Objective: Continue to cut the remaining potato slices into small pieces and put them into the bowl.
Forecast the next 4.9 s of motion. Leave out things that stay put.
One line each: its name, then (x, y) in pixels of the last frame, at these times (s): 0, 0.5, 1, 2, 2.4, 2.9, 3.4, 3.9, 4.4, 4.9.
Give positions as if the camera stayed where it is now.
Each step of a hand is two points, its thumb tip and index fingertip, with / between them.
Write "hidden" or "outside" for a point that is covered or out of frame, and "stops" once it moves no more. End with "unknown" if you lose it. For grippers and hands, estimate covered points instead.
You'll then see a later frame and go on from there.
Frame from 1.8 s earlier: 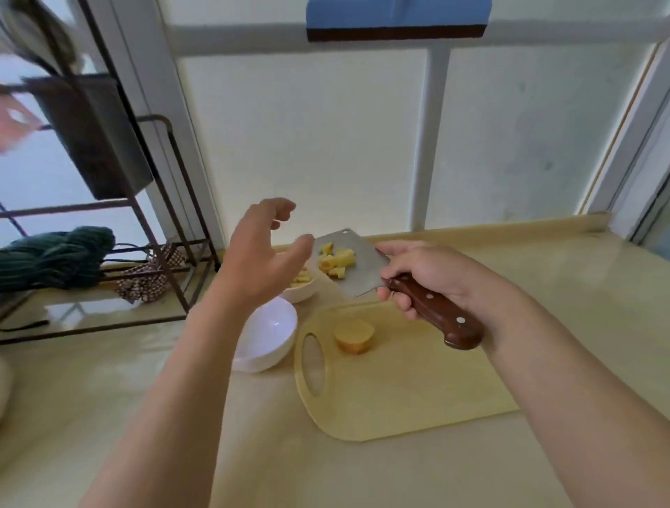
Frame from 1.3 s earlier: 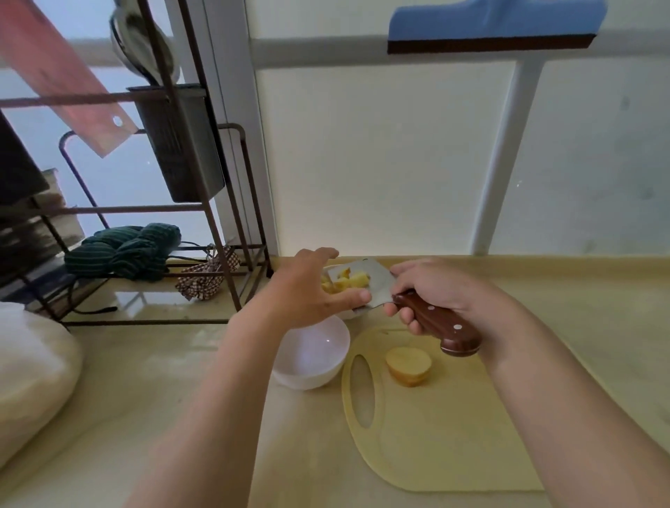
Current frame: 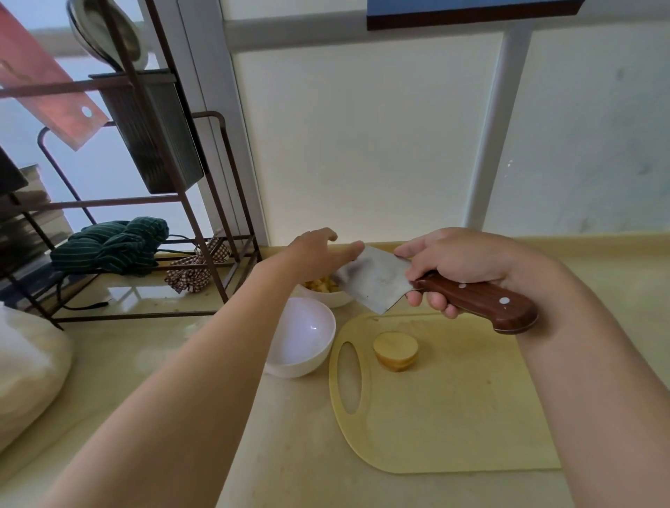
cleaver with brown wooden handle: (394, 282) (410, 272) (466, 254) (518, 346) (577, 345) (586, 357) (584, 375) (586, 370) (591, 382) (596, 384)
thick potato slice: (396, 346) (396, 346) (396, 346) (411, 327) (516, 389) (522, 399) (533, 396) (543, 402) (545, 406) (541, 398)
left hand: (361, 244)/(334, 235) (314, 249)/(321, 236) (403, 364)/(413, 314) (433, 354)/(432, 318) (544, 432)/(518, 378) (529, 416)/(517, 383) (542, 422)/(524, 391) (533, 413)/(537, 404) (539, 407)/(538, 401) (537, 399)/(529, 398)
right hand: (407, 272)/(392, 247) (425, 264)/(408, 247) (485, 252)/(473, 241) (551, 354)/(523, 307) (605, 353)/(570, 304) (618, 359)/(569, 303) (611, 365)/(558, 297) (611, 361)/(551, 298) (616, 376)/(550, 316) (631, 383)/(546, 313)

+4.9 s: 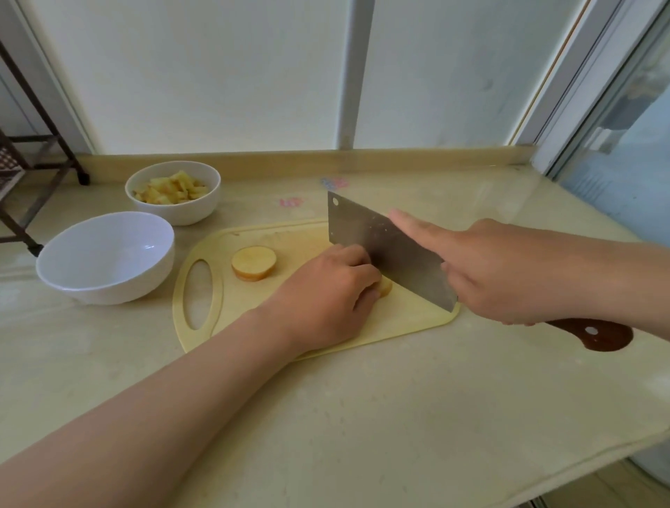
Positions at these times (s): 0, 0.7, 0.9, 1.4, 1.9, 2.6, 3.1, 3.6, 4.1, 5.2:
cleaver with brown wooden handle: (419, 264) (395, 246) (397, 257) (363, 239) (375, 253) (342, 234) (358, 245) (447, 244) (422, 264) (392, 262)
thick potato slice: (383, 286) (376, 285) (376, 288) (376, 289) (370, 293) (372, 292) (367, 295) (370, 280) (369, 278) (362, 288)
left hand: (378, 287)/(374, 288) (366, 288)/(360, 297) (367, 290)/(360, 298) (366, 293)/(360, 298) (359, 289)/(354, 295) (356, 291)/(362, 290) (358, 290)/(361, 290) (354, 286)/(359, 275) (360, 284)/(367, 237) (377, 302)/(364, 265)
right hand: (443, 260)/(385, 206) (415, 240)/(364, 184) (415, 250)/(368, 197) (391, 247)/(339, 184) (405, 249)/(351, 192) (369, 245)/(325, 180) (390, 261)/(342, 190) (481, 256)/(450, 180) (450, 269)/(414, 201) (420, 271)/(397, 203)

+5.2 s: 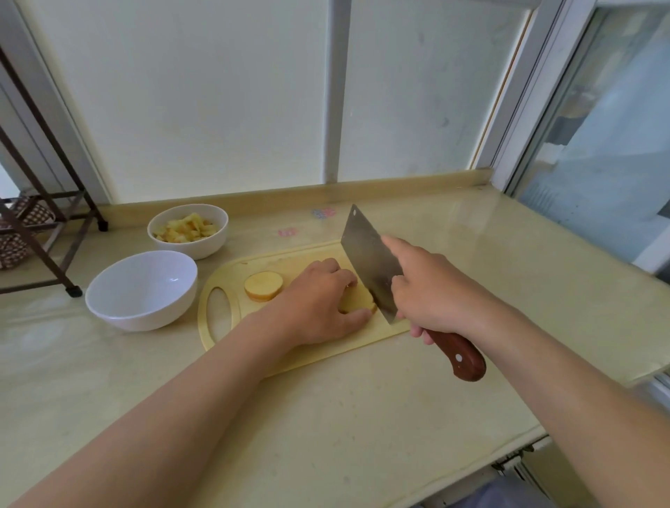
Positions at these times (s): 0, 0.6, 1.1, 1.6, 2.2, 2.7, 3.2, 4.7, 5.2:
cleaver with brown wooden handle: (381, 274) (375, 269) (384, 270) (395, 273) (383, 271) (384, 272) (385, 273) (398, 295) (364, 269)
thick potato slice: (358, 299) (362, 300) (366, 300) (362, 298) (364, 299) (365, 299) (366, 300) (371, 305) (363, 302)
left hand: (372, 309)/(358, 279) (357, 306)/(343, 304) (356, 310)/(357, 310) (344, 305)/(348, 306) (359, 314)/(356, 303) (360, 312)/(349, 311) (363, 310)/(346, 306) (361, 307)/(365, 309) (351, 310)/(347, 316)
right hand: (404, 279)/(380, 226) (398, 271)/(369, 226) (403, 264)/(376, 222) (418, 275)/(391, 227) (408, 270)/(372, 227) (407, 269)/(369, 230) (406, 269)/(369, 232) (422, 293)/(377, 241) (389, 272)/(354, 222)

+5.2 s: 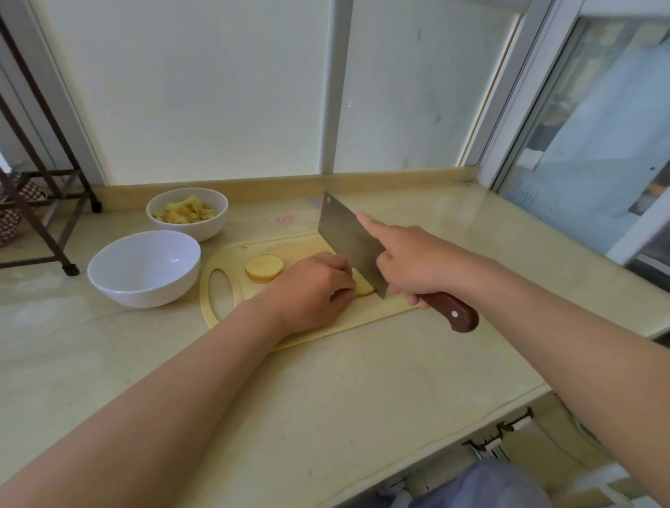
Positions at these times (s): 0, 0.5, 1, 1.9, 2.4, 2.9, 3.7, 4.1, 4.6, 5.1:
cleaver with brown wooden handle: (364, 251) (378, 261) (383, 272) (364, 262) (364, 270) (343, 251) (419, 276) (397, 281) stops
left hand: (351, 291)/(346, 298) (353, 290)/(347, 298) (353, 289)/(347, 298) (346, 290)/(342, 297) (345, 290)/(345, 295) (346, 290)/(346, 298) (355, 290)/(340, 241) (355, 292)/(352, 255) (358, 288)/(346, 236) (361, 293)/(355, 237)
right hand: (389, 254)/(355, 207) (401, 256)/(364, 212) (408, 266)/(369, 222) (389, 259)/(355, 211) (386, 270)/(347, 222) (367, 252)/(335, 202) (437, 286)/(429, 244) (407, 289)/(392, 259) stops

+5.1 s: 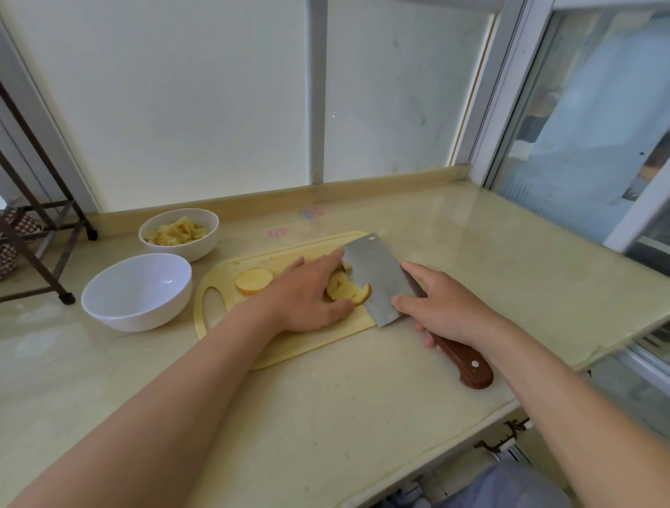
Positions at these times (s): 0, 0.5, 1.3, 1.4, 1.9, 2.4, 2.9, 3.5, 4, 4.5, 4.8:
cleaver with brown wooden handle: (389, 288) (386, 289) (383, 294) (385, 294) (386, 296) (389, 292) (390, 289) (323, 244) (221, 220) (227, 225) (235, 221)
thick potato slice: (347, 288) (350, 290) (353, 289) (355, 288) (361, 287) (364, 281) (365, 277) (293, 223) (183, 216) (184, 215) (178, 215)
left hand: (354, 300)/(345, 245) (343, 295)/(340, 278) (346, 309)/(342, 281) (347, 304)/(342, 281) (353, 300)/(347, 286) (352, 289)/(349, 279) (331, 252)/(330, 252) (299, 226)/(268, 170) (207, 222)/(170, 180) (213, 206)/(170, 191) (200, 202)/(164, 195)
right hand: (398, 297)/(384, 268) (395, 300)/(384, 268) (389, 304)/(385, 263) (390, 305)/(384, 266) (391, 307)/(386, 265) (399, 303)/(395, 267) (398, 301)/(395, 266) (343, 248)/(320, 230) (231, 213)/(215, 199) (237, 215)/(219, 204) (248, 210)/(229, 212)

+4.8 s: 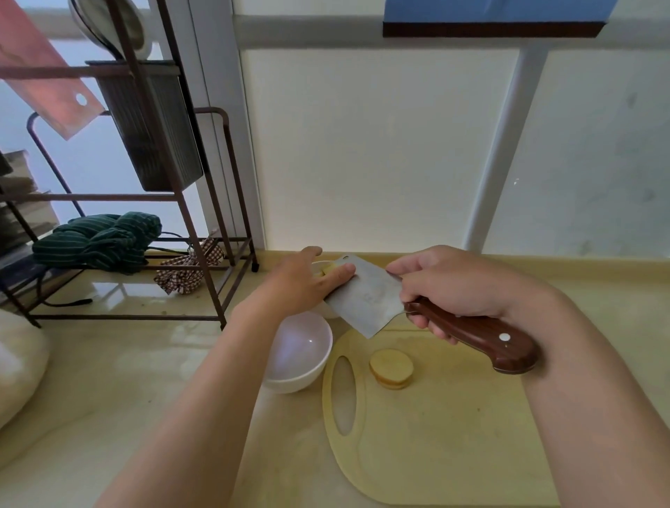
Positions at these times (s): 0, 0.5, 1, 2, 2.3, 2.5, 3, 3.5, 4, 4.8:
cleaver with brown wooden handle: (387, 300) (410, 295) (424, 289) (422, 289) (425, 289) (426, 291) (524, 310) (537, 355) (538, 360) (573, 363)
round potato slice: (390, 368) (390, 368) (390, 368) (390, 368) (390, 368) (390, 368) (390, 368) (405, 360) (414, 375) (490, 416)
left hand: (353, 266)/(320, 247) (329, 263)/(301, 256) (295, 239)/(302, 263) (306, 281)/(312, 277) (319, 276)/(328, 270) (310, 267)/(322, 260) (412, 391)/(432, 343) (406, 379)/(417, 348) (427, 356)/(433, 351) (484, 435)/(508, 396)
right hand: (406, 292)/(382, 286) (428, 285)/(404, 266) (446, 283)/(426, 276) (444, 283)/(423, 277) (446, 283)/(423, 274) (450, 283)/(428, 275) (549, 313)/(523, 304) (564, 371)/(541, 332) (566, 375)/(546, 337) (602, 375)/(567, 332)

